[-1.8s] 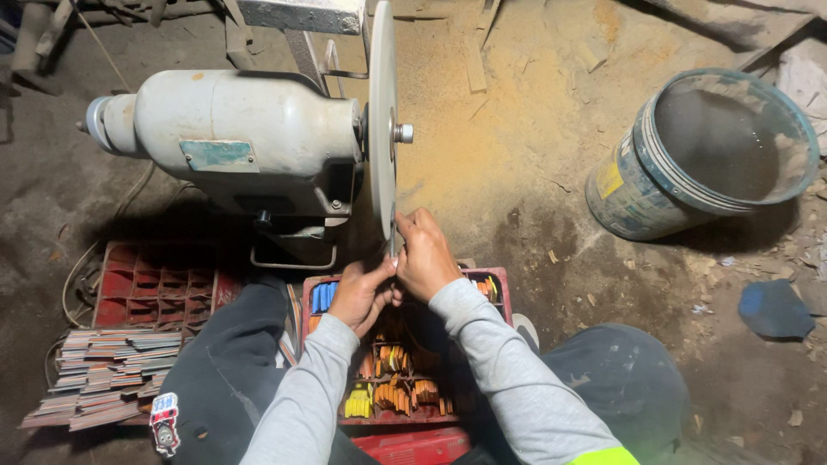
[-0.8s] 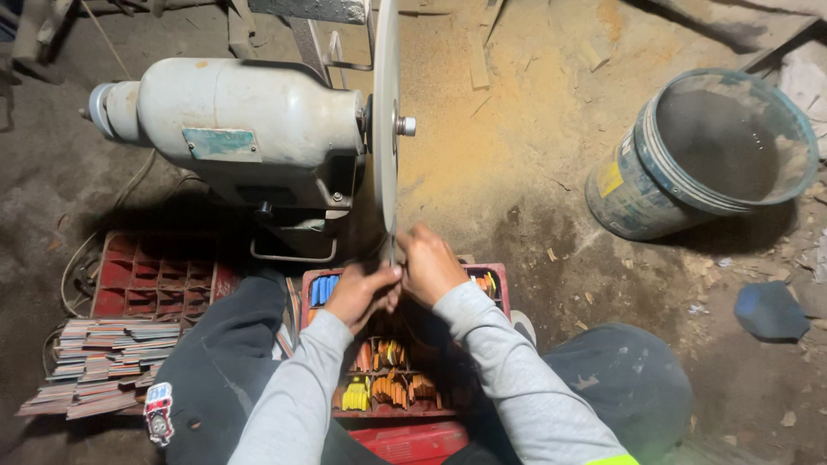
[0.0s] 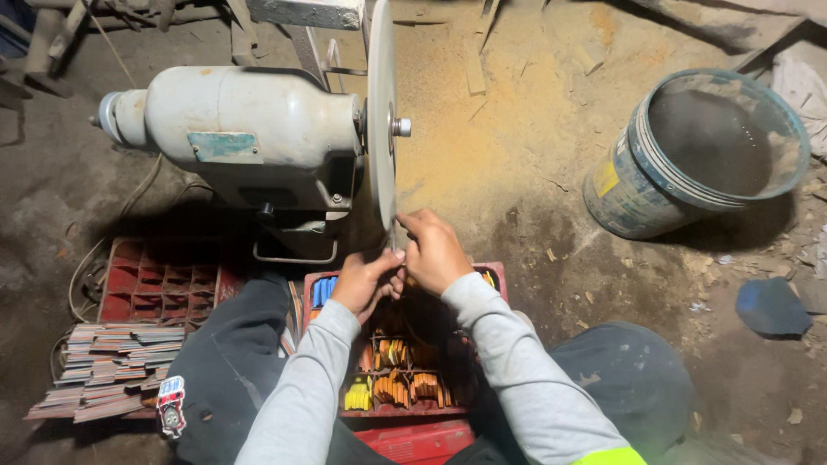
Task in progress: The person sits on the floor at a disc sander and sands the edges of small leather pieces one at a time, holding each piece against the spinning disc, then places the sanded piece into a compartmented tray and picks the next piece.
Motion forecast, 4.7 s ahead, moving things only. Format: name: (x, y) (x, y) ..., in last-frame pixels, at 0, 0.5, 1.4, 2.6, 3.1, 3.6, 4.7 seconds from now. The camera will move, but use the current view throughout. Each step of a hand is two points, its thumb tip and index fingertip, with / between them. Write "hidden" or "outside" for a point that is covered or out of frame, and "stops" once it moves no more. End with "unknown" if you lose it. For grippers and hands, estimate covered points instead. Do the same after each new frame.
dark gray curved leather piece: (394, 238) (391, 254) (449, 279) (442, 286) hidden hidden hidden
dark gray curved leather piece: (420, 321) (420, 321) (420, 321) (410, 310) (423, 289) (403, 239) (401, 244)
left hand: (399, 255)/(402, 261) (396, 281)/(396, 285) (406, 300)/(398, 274) (396, 307)/(400, 287) (409, 295)/(418, 284) (408, 271)/(404, 256) (404, 281)/(397, 262)
right hand: (417, 241)/(400, 216) (416, 268)/(403, 249) (463, 274)/(463, 268) (434, 346)/(423, 306) (439, 275)/(439, 269) (411, 232)/(413, 218) (420, 249)/(406, 230)

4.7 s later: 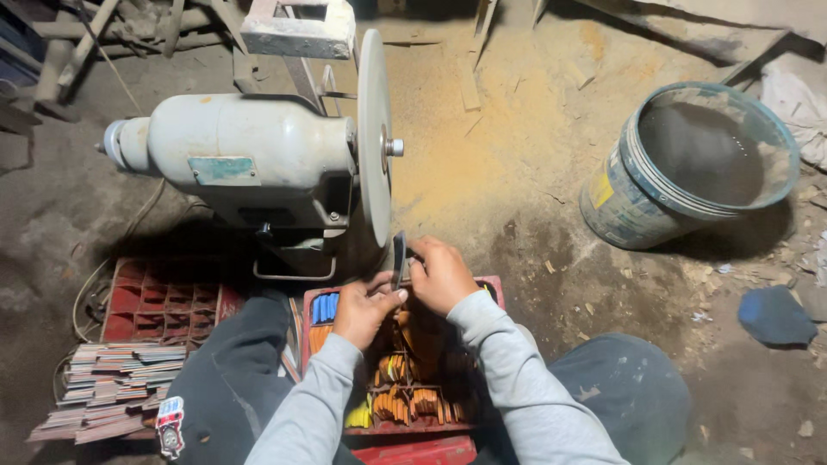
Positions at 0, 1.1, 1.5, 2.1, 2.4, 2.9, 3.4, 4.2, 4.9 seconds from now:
dark gray curved leather piece: (398, 260) (393, 269) (390, 249) (391, 249) (390, 246) (388, 286) (404, 273) (393, 251) (387, 280)
left hand: (403, 296)/(396, 277) (390, 305)/(379, 285) (394, 272)/(395, 264) (394, 270)/(396, 266) (393, 265)/(396, 263) (396, 321)/(386, 307) (417, 321)/(408, 302) (400, 275)/(402, 268) (397, 311)/(388, 296)
right hand: (417, 265)/(403, 245) (416, 281)/(404, 276) (402, 251)/(392, 216) (398, 263)/(395, 230) (390, 265)/(397, 234) (405, 315)/(393, 299) (414, 292)/(427, 289) (408, 254)/(401, 229) (407, 294)/(395, 276)

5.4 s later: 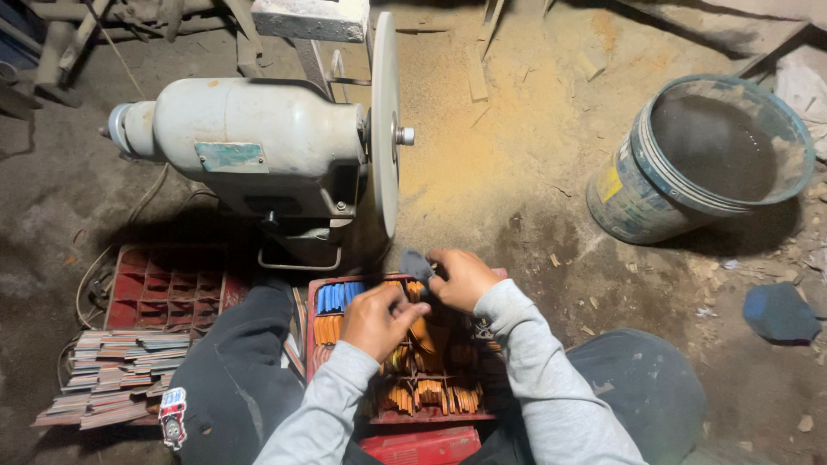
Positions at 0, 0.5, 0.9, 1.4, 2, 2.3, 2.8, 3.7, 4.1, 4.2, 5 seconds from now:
dark gray curved leather piece: (416, 267) (412, 257) (396, 232) (396, 247) (397, 231) (396, 238) (397, 268) (442, 287) (440, 297) (436, 300) (446, 295)
orange curved leather piece: (421, 335) (421, 335) (421, 335) (421, 335) (421, 335) (421, 335) (421, 335) (421, 335) (421, 335) (421, 335) (410, 317)
left hand: (421, 312)/(398, 308) (421, 288)/(416, 266) (401, 253)/(406, 253) (402, 276)/(403, 269) (401, 254)/(405, 256) (400, 261)/(403, 261) (402, 298)/(383, 278) (434, 317)/(445, 300) (416, 309)/(401, 296) (416, 310)/(402, 296) (401, 302)/(389, 291)
right hand: (432, 282)/(431, 267) (433, 231)/(419, 241) (419, 238)/(401, 216) (416, 258)/(402, 241) (417, 239)/(402, 218) (417, 244)/(401, 225) (428, 275)/(409, 270) (458, 273)/(440, 270) (455, 288)/(449, 279) (452, 294)/(447, 284) (432, 327)/(427, 312)

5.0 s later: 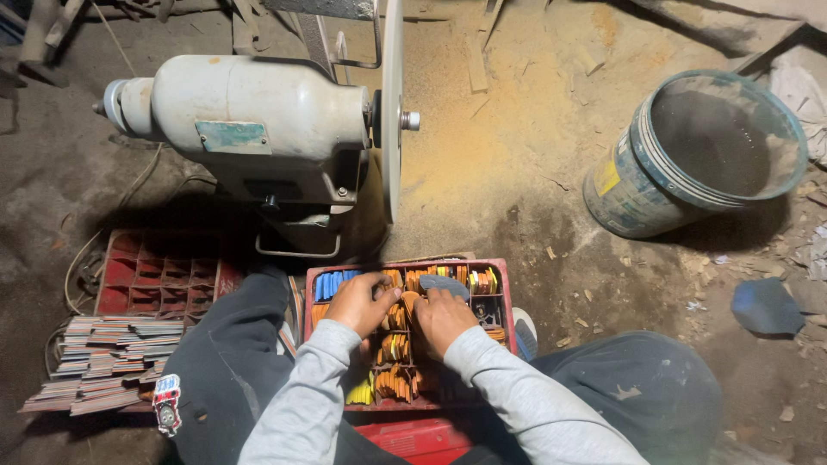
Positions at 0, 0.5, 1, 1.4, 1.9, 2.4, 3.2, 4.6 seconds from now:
orange curved leather piece: (411, 305) (424, 257) (406, 221) (400, 203) (405, 243) (400, 202) (405, 237) (417, 248)
left hand: (399, 291)/(386, 280) (426, 301)/(411, 264) (411, 260)/(410, 241) (402, 246)/(402, 235) (412, 282)/(399, 258) (403, 241)/(402, 230) (410, 274)/(401, 252) (418, 291)/(410, 259)
right hand: (428, 317)/(424, 303) (429, 278)/(434, 252) (415, 247)/(411, 210) (415, 229)/(401, 195) (429, 250)/(415, 233) (411, 229)/(399, 196) (421, 250)/(411, 228) (411, 264)/(429, 261)

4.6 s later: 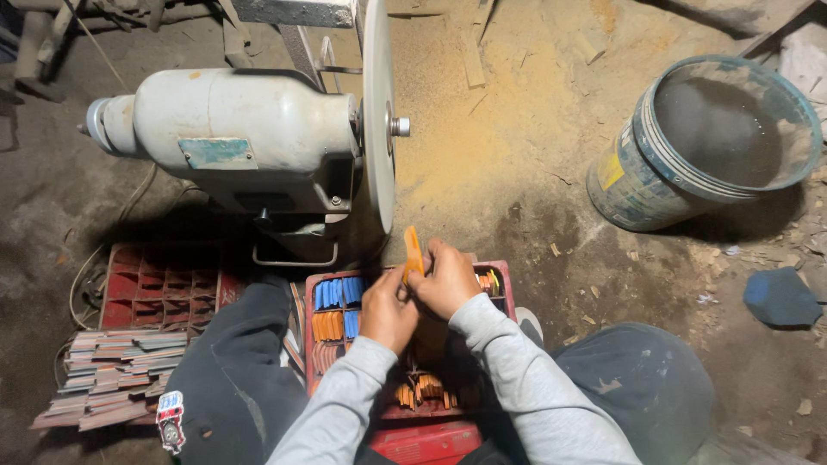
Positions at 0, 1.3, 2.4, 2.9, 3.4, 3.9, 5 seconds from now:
orange curved leather piece: (412, 256) (409, 267) (393, 216) (399, 256) (394, 215) (393, 232) (393, 224)
left hand: (419, 295)/(410, 263) (414, 309)/(401, 279) (401, 243)/(403, 248) (400, 281)/(393, 274) (398, 242)/(400, 249) (396, 261)/(398, 270) (397, 250)/(400, 259)
right hand: (410, 268)/(429, 265) (418, 284)/(412, 258) (417, 233)/(396, 205) (430, 257)/(411, 251) (413, 230)/(395, 204) (412, 248)/(396, 226) (405, 242)/(393, 217)

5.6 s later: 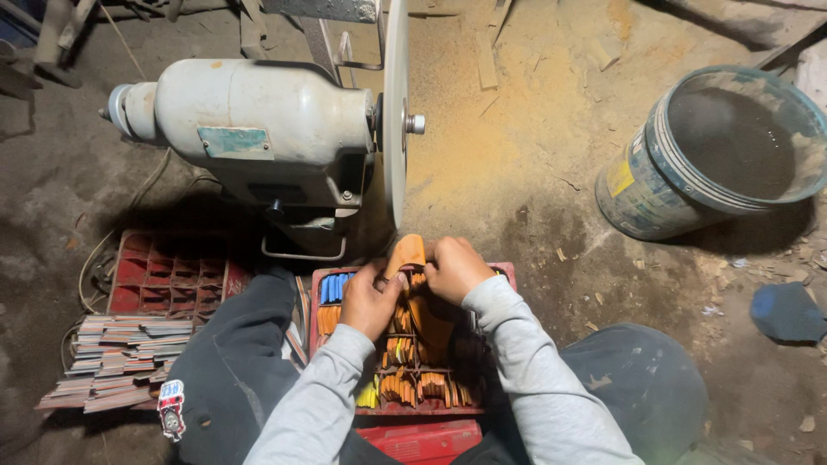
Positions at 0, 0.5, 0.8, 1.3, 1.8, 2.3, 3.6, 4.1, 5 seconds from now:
orange curved leather piece: (406, 254) (404, 211) (403, 217) (416, 277) (414, 245) (404, 218) (409, 264) (436, 284) (404, 210)
left hand: (401, 278)/(393, 266) (409, 240)/(412, 242) (405, 245)/(407, 251) (398, 284)/(393, 263) (414, 281)/(402, 249) (410, 251)/(413, 240) (415, 293)/(398, 264) (424, 303)/(406, 270) (408, 237)/(414, 246)
right hand: (429, 265)/(418, 258) (418, 228)/(406, 204) (412, 239)/(404, 210) (434, 266)/(426, 258) (415, 263)/(427, 258) (422, 233)/(409, 206) (428, 276)/(420, 261) (451, 275)/(445, 268) (426, 230)/(408, 206)

